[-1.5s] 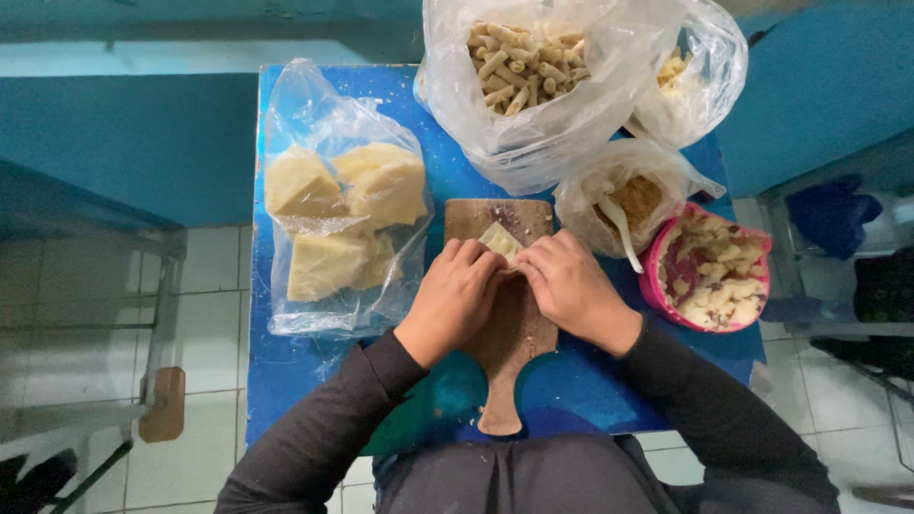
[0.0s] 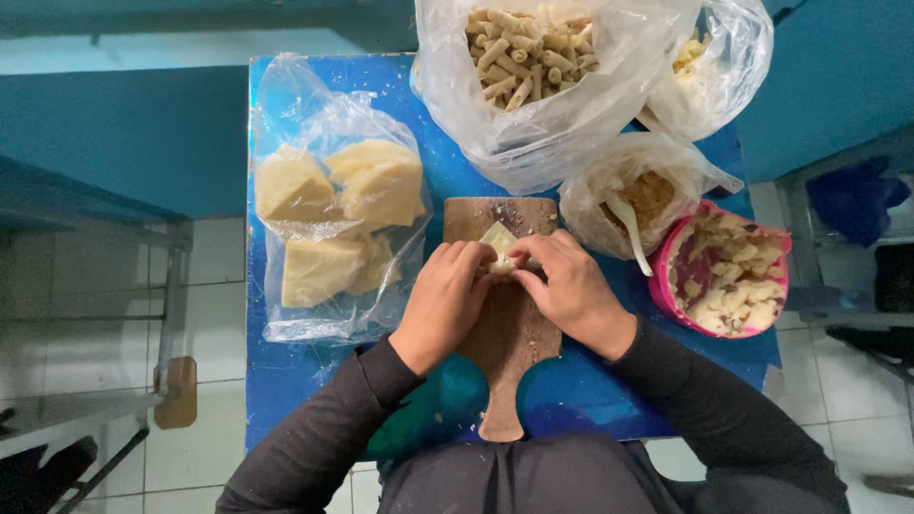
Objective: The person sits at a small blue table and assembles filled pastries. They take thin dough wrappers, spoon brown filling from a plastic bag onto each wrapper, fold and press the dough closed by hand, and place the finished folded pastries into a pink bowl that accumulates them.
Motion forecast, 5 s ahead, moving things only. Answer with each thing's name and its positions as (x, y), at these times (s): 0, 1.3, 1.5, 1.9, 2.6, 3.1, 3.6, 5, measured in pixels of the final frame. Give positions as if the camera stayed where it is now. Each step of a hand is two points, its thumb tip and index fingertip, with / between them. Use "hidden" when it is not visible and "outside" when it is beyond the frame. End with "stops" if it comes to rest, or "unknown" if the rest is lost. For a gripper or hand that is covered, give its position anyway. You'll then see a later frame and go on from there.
thin dough wrapper rolled into a small pastry: (498, 251) (499, 244) (498, 243) (500, 242) (498, 238) (499, 236) (497, 233) (547, 321)
left hand: (491, 279)/(490, 260) (494, 263)/(493, 260) (492, 261)/(486, 252) (493, 267)/(494, 259) (484, 269)/(494, 254) (479, 266)/(491, 251) (479, 263)/(489, 240) (533, 330)/(537, 305)
right hand: (518, 275)/(513, 251) (512, 258)/(507, 255) (510, 251)/(513, 247) (514, 262)/(510, 254) (513, 254)/(511, 250) (512, 253)/(508, 245) (517, 253)/(501, 239) (552, 336)/(564, 315)

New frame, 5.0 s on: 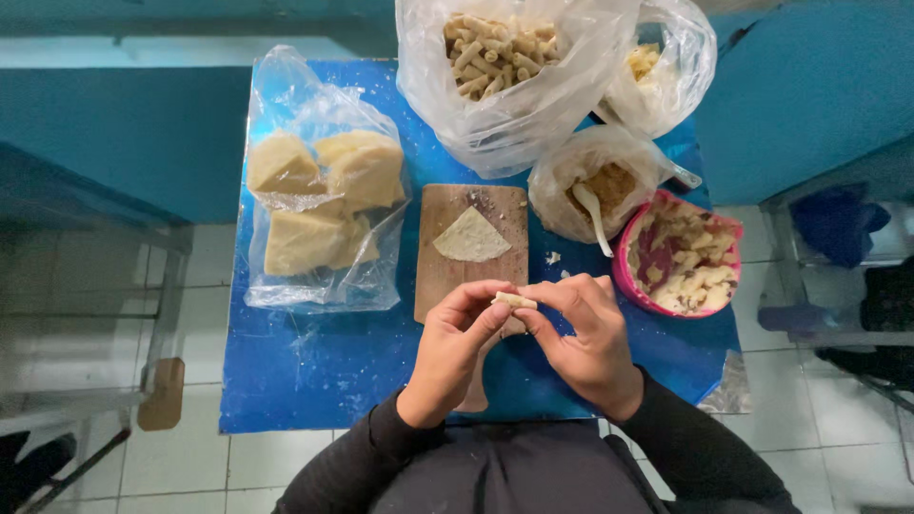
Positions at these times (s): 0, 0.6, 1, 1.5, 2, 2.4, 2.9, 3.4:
thin dough wrapper rolled into a small pastry: (514, 300) (514, 317) (505, 314) (513, 325) (511, 329) (497, 172) hidden hidden
white plastic spoon: (594, 214) (594, 214) (594, 214) (594, 214) (594, 214) (594, 206) (607, 193) (614, 188)
left hand: (501, 310)/(507, 289) (514, 324)/(514, 304) (505, 320)/(505, 296) (502, 325)/(504, 278) (514, 346)/(515, 313) (499, 188)/(498, 149) (478, 219)/(473, 204) (455, 243)/(443, 236)
right hand: (517, 313)/(527, 290) (528, 325)/(533, 315) (539, 338)/(537, 337) (592, 312)/(578, 312) (702, 65)/(686, 38) (595, 227)/(615, 216) (620, 212)/(622, 195) (646, 174)/(638, 175)

